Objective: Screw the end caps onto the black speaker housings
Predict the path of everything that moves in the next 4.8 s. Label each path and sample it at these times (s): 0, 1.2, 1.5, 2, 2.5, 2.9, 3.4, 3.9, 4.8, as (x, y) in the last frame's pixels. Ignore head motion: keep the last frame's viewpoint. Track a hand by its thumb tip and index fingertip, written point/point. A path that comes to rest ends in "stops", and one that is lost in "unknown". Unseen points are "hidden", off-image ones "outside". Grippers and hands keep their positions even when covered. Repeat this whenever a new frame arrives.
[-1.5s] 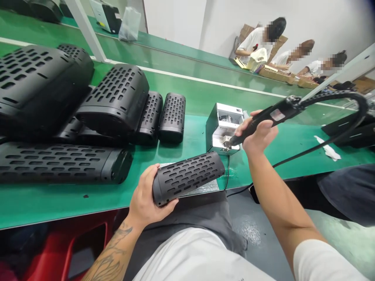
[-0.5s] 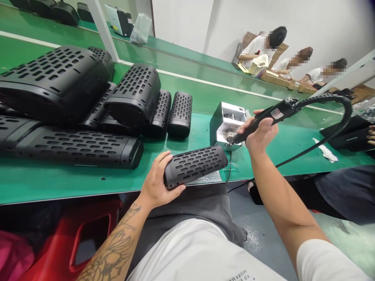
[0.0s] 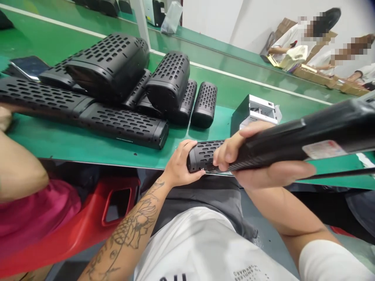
black electric screwdriver: (299, 140) hidden hidden hidden (334, 102) (303, 105) (308, 110) (342, 137) (317, 142)
black perforated speaker housing: (208, 155) (212, 156) (243, 64) (244, 62) (247, 79) stops
black perforated speaker housing: (169, 80) (169, 80) (169, 80) (169, 80) (170, 79) (215, 106) (213, 152) stops
left hand: (203, 170)/(197, 142) (200, 176)/(187, 148) (229, 94)/(209, 81) (243, 78)/(237, 72) (191, 75)/(173, 58) (201, 116)/(217, 80) (203, 165)/(219, 142) (203, 163)/(214, 140) (204, 163)/(214, 141)

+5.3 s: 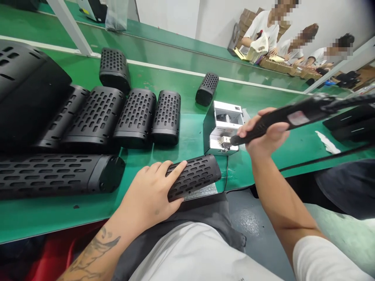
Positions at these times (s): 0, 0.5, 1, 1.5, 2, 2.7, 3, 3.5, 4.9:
black electric screwdriver: (281, 120) (277, 133) (267, 220) (236, 212) (271, 186) (270, 129) (269, 128) hidden (211, 222)
left hand: (177, 193)/(185, 164) (166, 198)/(152, 167) (168, 198)/(155, 169) (172, 200)/(156, 170) (170, 198)/(154, 170) (172, 198)/(150, 172) (171, 199)/(149, 172) (172, 201)/(154, 170) (190, 213)/(156, 186)
right hand: (289, 123)/(262, 117) (287, 136)/(258, 126) unknown

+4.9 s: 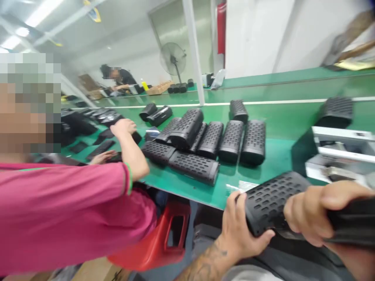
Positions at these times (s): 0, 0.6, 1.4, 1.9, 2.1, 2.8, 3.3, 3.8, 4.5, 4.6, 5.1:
black electric screwdriver: (340, 220) outside outside outside outside outside outside outside outside outside outside
black perforated speaker housing: (275, 201) (273, 212) (264, 191) (263, 191) (264, 191) (264, 192) (272, 192) (273, 196) (272, 196) stops
left hand: (273, 242)/(242, 192) (263, 191)/(302, 207) (260, 204)/(258, 177) (263, 206)/(260, 178) (265, 207)/(262, 179) (265, 208)/(261, 177) (270, 207)/(270, 178) (250, 205)/(245, 173) (254, 209)/(244, 174) (255, 209)/(244, 173) (257, 211)/(243, 174)
right hand: (371, 206)/(331, 199) outside unknown

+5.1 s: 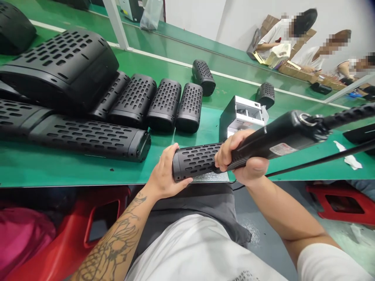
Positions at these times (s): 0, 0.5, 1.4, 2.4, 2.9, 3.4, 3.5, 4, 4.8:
black electric screwdriver: (270, 143) (271, 156) (306, 121) (226, 155) (219, 183) outside (367, 113) (311, 135) (309, 106)
black perforated speaker housing: (200, 162) (201, 161) (203, 162) (190, 163) (199, 157) (198, 40) (193, 46) (185, 70) (197, 70)
black perforated speaker housing: (203, 77) (203, 77) (203, 77) (203, 77) (203, 77) (203, 77) (203, 77) (203, 77) (211, 64)
left hand: (190, 177)/(177, 144) (189, 177)/(177, 145) (188, 175)/(178, 145) (192, 179)/(180, 145) (189, 181)/(180, 151) (201, 51)/(175, 40) (199, 48)/(177, 40) (210, 77)/(198, 65) (205, 67)/(186, 45)
right hand: (260, 165)/(235, 150) (272, 197)/(233, 164) (312, 115)/(287, 112) (190, 200)/(191, 167) (204, 239)/(181, 190) outside/(367, 104) outside/(345, 108) (332, 135)/(295, 134) (317, 101)/(284, 105)

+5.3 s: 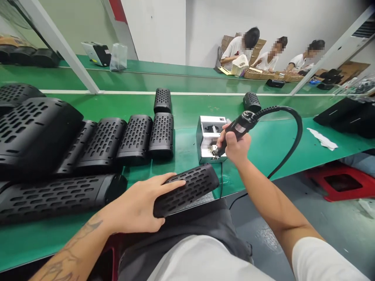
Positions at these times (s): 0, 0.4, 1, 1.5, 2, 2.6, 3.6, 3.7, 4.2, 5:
black electric screwdriver: (236, 131) (277, 160) (243, 171) (240, 180) (236, 132) (241, 188) (202, 197) (203, 193) (234, 131) (161, 243)
left hand: (155, 212)/(183, 180) (162, 206)/(180, 181) (165, 204)/(182, 182) (165, 204)/(182, 183) (166, 205)/(159, 179) (171, 205)/(155, 180) (174, 208)/(156, 182) (174, 208)/(156, 182) (173, 208)/(153, 182) (175, 211)/(154, 181)
right hand: (226, 129)/(223, 129) (290, 171)/(252, 151) (243, 192)/(225, 175) (234, 202)/(222, 186) (232, 129)/(225, 130) (282, 214)/(233, 170) (190, 229)/(179, 201) (199, 238)/(183, 202) (232, 126)/(226, 129) outside/(147, 221)

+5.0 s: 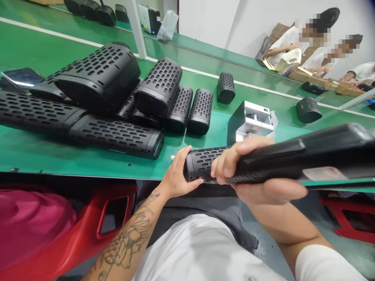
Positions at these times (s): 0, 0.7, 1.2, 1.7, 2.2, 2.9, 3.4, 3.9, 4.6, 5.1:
black electric screwdriver: (296, 158) (248, 154) (239, 159) (282, 151) (302, 118) outside (314, 151) (303, 152) (300, 119) (315, 124)
black perforated speaker housing: (208, 164) (200, 163) (200, 165) (210, 163) (212, 168) (206, 160) (207, 160) (207, 160) (214, 159) (209, 161)
left hand: (200, 179)/(191, 146) (202, 180)/(192, 145) (202, 180)/(191, 146) (206, 181)/(187, 155) (192, 151)/(215, 143) (202, 172)/(201, 153) (204, 174)/(202, 155) (206, 174)/(203, 153) (206, 171)/(210, 148) (195, 174)/(186, 143)
right hand: (312, 192)/(244, 153) (211, 185)/(204, 160) (207, 203)/(206, 175) (289, 176)/(234, 154) (298, 114)/(280, 118) outside/(339, 142) (308, 171)/(273, 154) (284, 173)/(264, 160) (298, 113)/(279, 117) (315, 118)/(293, 118)

